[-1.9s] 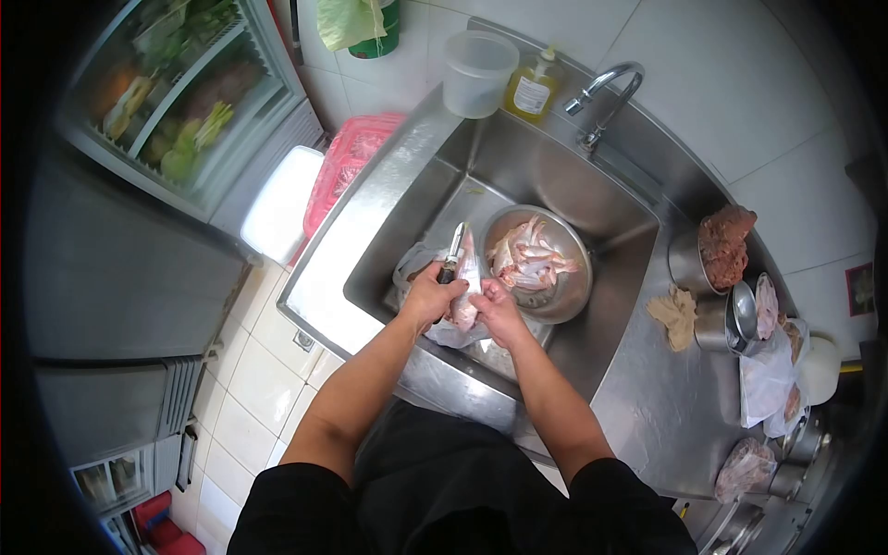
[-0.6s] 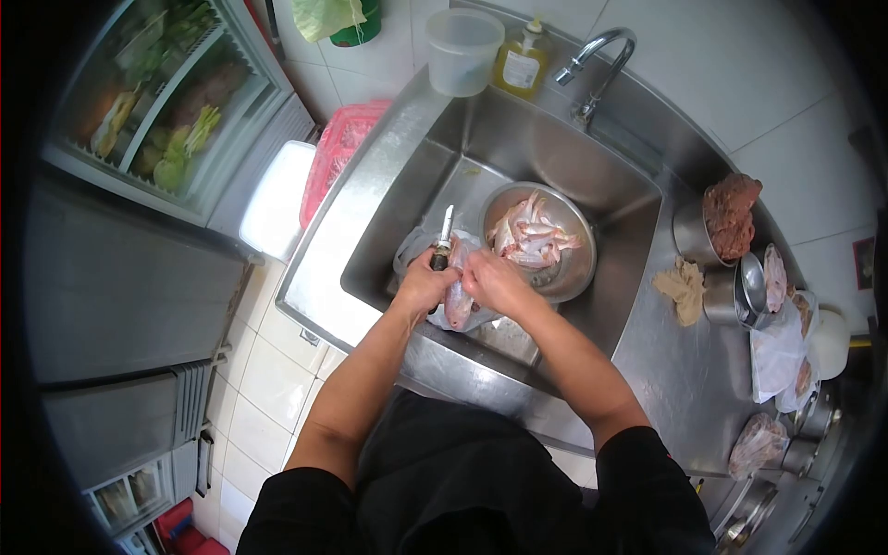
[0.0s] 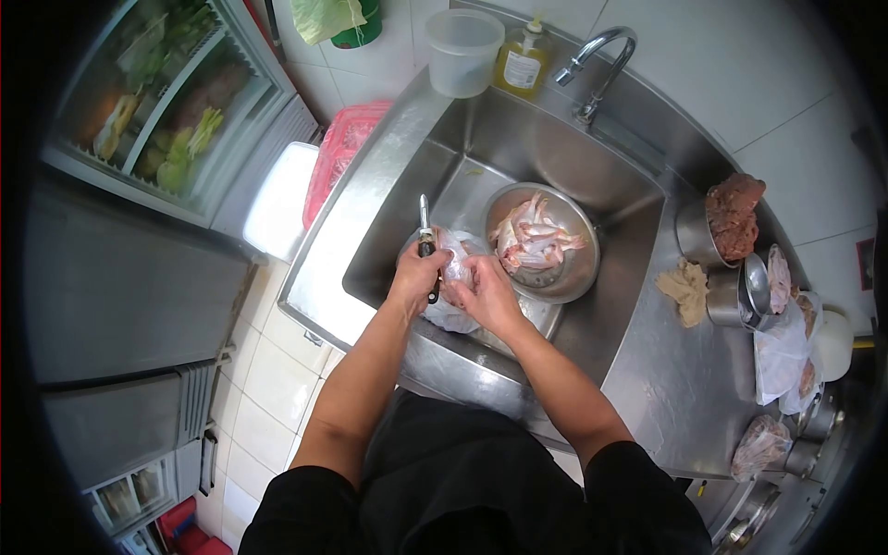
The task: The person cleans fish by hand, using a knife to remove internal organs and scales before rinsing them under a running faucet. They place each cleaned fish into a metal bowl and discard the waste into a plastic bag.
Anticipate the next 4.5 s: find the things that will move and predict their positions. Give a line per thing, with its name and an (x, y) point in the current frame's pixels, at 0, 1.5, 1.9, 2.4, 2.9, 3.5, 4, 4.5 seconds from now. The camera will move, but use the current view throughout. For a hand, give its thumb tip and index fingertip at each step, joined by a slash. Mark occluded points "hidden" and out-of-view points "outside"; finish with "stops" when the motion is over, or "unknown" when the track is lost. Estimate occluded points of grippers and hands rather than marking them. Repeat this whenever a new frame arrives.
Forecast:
black-handled peeler knife: (426, 239) (460, 267) (452, 261) (460, 259) (464, 274) (470, 291) (471, 291) (458, 282)
small pink fish: (454, 266) (477, 286) (479, 288) (487, 287) (492, 288) (493, 278) stops
left hand: (449, 253)/(444, 240) (453, 277)/(450, 263) (450, 280)/(449, 268) (449, 268)/(449, 257) (453, 282)/(454, 272) (458, 296)/(458, 287) (454, 293)/(456, 282) (447, 291)/(447, 277)
right hand: (457, 284)/(467, 265) (477, 276)/(474, 269) (479, 279)/(479, 271) (490, 273)/(480, 270) (495, 274)/(483, 276) (507, 267)/(500, 265) (508, 262)/(499, 264) (503, 258)/(501, 257)

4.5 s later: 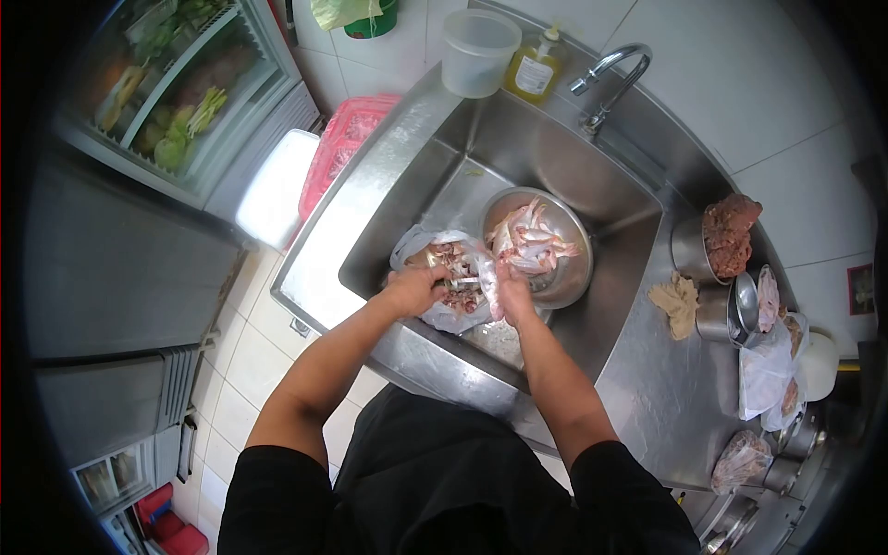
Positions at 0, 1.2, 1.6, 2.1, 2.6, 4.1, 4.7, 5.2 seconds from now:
black-handled peeler knife: (455, 282) (445, 259) (451, 264) (456, 279) (466, 288) (461, 271) (456, 261) (460, 279)
small pink fish: (487, 279) (471, 276) (476, 275) (471, 270) (476, 273) (485, 265) (487, 265) (478, 270)
left hand: (444, 289)/(444, 276) (441, 271)/(438, 262) (445, 274)/(442, 266) (454, 284)/(452, 272) (454, 297)/(457, 282) (456, 285)/(456, 272) (454, 277)/(451, 254) (452, 286)/(455, 270)
right hand: (500, 261)/(498, 260) (472, 286)/(472, 271) (483, 281)/(482, 268) (473, 284)/(472, 271) (475, 291)/(475, 272) (498, 270)/(495, 262) (500, 270)/(494, 265) (483, 292)/(480, 269)

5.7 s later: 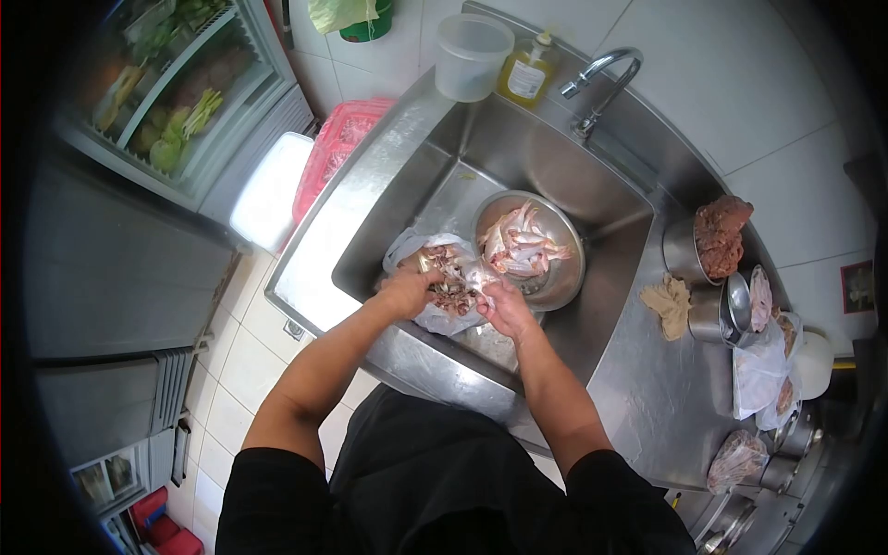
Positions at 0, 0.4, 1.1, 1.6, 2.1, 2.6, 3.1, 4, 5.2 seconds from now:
black-handled peeler knife: (444, 277) (445, 272) (457, 275) (453, 264) (463, 272) (442, 262) (419, 258) (441, 267) (426, 253)
small pink fish: (477, 277) (481, 276) (472, 276) (472, 279) (466, 282) (464, 283) (444, 257) (468, 273) (449, 267)
left hand: (434, 297)/(440, 280) (437, 293)/(441, 276) (448, 288)/(451, 275) (462, 287)/(448, 278) (462, 301)/(454, 272) (460, 282)/(458, 277) (444, 267)/(442, 265) (456, 290)/(445, 285) (431, 275)/(418, 265)
right hand: (484, 289)/(482, 272) (484, 289)/(481, 271) (475, 293)/(473, 274) (479, 271)/(470, 267) (471, 253)/(461, 253) (474, 252)/(466, 255) (442, 275)/(439, 263) (453, 279)/(451, 288) (436, 272)/(434, 285)

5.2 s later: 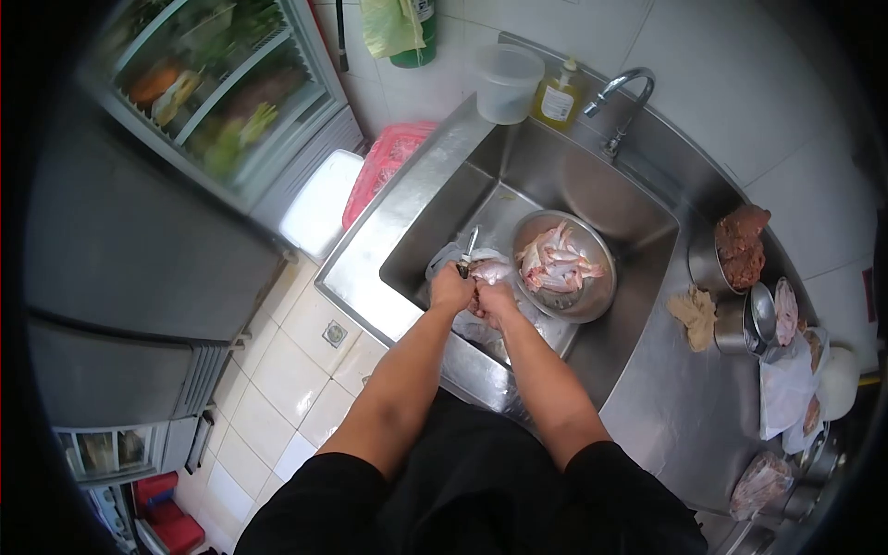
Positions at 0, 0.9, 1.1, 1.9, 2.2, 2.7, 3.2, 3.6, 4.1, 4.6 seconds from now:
black-handled peeler knife: (466, 258) (440, 239) (450, 246) (460, 258) (445, 250) (499, 226) (434, 238) (420, 246) stops
small pink fish: (487, 272) (458, 265) (463, 268) (470, 280) (454, 276) (522, 239) hidden hidden hidden hidden
left hand: (470, 278)/(459, 270) (452, 260)/(440, 255) (458, 270)/(449, 263) (465, 279)/(456, 275) (453, 271)/(445, 268) (516, 238)/(508, 235) (444, 253)/(430, 233) (432, 254)/(416, 234) unknown
right hand: (475, 277)/(473, 288) (485, 293)/(501, 284) (474, 274)/(489, 265) (477, 283)/(478, 279) (486, 286)/(484, 283) (485, 308)/(484, 298) (500, 290)/(500, 289) (494, 234)/(496, 236) (462, 296)/(473, 283) (459, 273)/(467, 258)

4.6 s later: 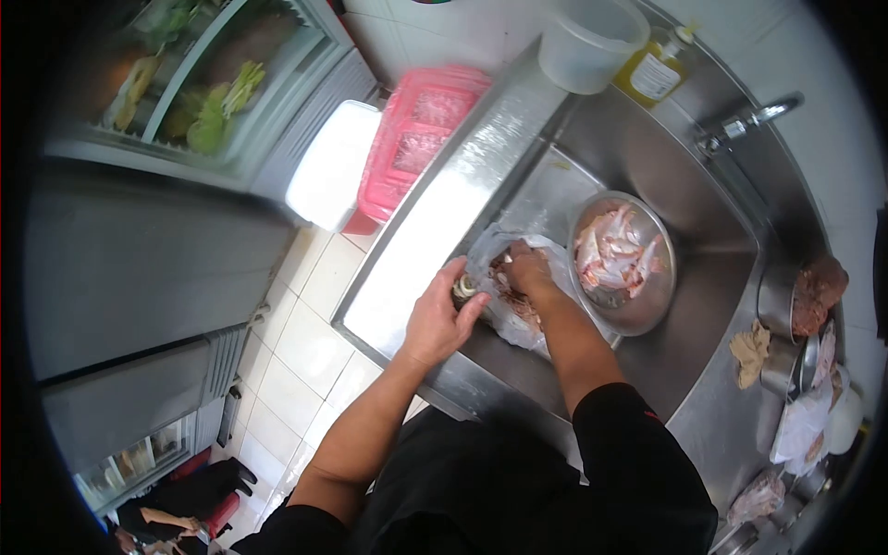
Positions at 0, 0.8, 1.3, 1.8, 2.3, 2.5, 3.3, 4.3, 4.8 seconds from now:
black-handled peeler knife: (465, 284) (468, 279) (485, 278) (536, 284) (539, 288) (537, 287) (545, 299) stops
small pink fish: hidden hidden (539, 295) (559, 318) (562, 316) (567, 316) (572, 315) (563, 304) (567, 310)
left hand: (485, 298)/(461, 261) (479, 295)/(456, 257) (490, 301)/(469, 276) (527, 301)/(512, 289) (529, 309)/(521, 292) (535, 310)/(526, 288) (535, 325)/(533, 304) (534, 312)/(529, 295) (537, 318)/(531, 295)
right hand: (505, 268)/(514, 247) (523, 264)/(524, 253) (542, 310)/(536, 298) (565, 318)/(558, 300) (568, 313)/(558, 306) (580, 307)/(563, 305) (588, 297)/(569, 302) (559, 332)/(561, 298) (567, 327)/(561, 308)

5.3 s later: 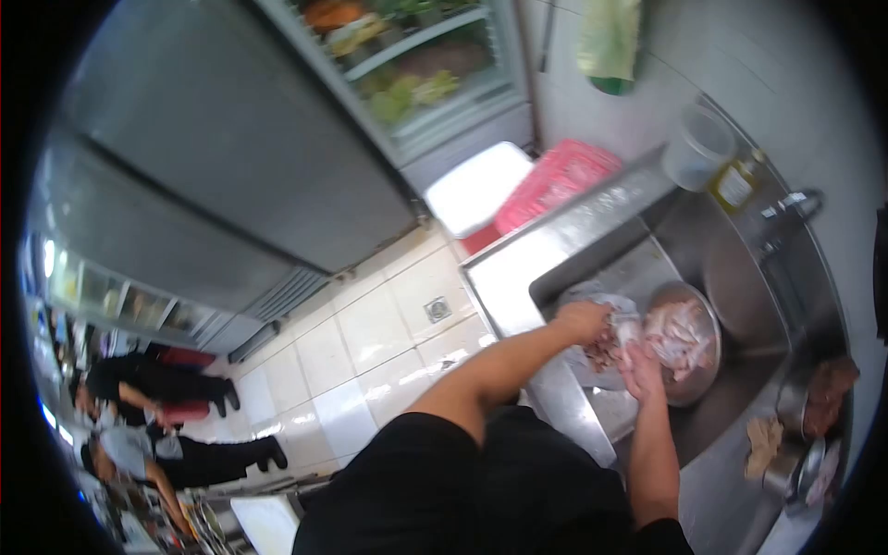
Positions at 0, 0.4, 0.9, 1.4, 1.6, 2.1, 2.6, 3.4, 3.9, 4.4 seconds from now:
black-handled peeler knife: (617, 319) (622, 335) (642, 335) (620, 310) (627, 303) (626, 299) (624, 296) (624, 323) (615, 339) (624, 312)
left hand: (608, 333)/(612, 316) (609, 344)/(611, 328) (623, 355)/(632, 334) (609, 327)/(609, 314) (604, 324)/(606, 310) (599, 335)/(596, 326) (610, 312)/(610, 300) (605, 328)/(614, 315) (599, 340)/(606, 328) (608, 328)/(611, 315)
right hand: (627, 343)/(627, 334) (616, 344)/(616, 335) (638, 337)/(626, 339) (631, 334)/(621, 336) (631, 331)/(622, 335) (627, 329)/(614, 333) (636, 334)/(629, 332) (646, 324)/(627, 326) (653, 327)/(633, 320) (664, 329)/(629, 330)

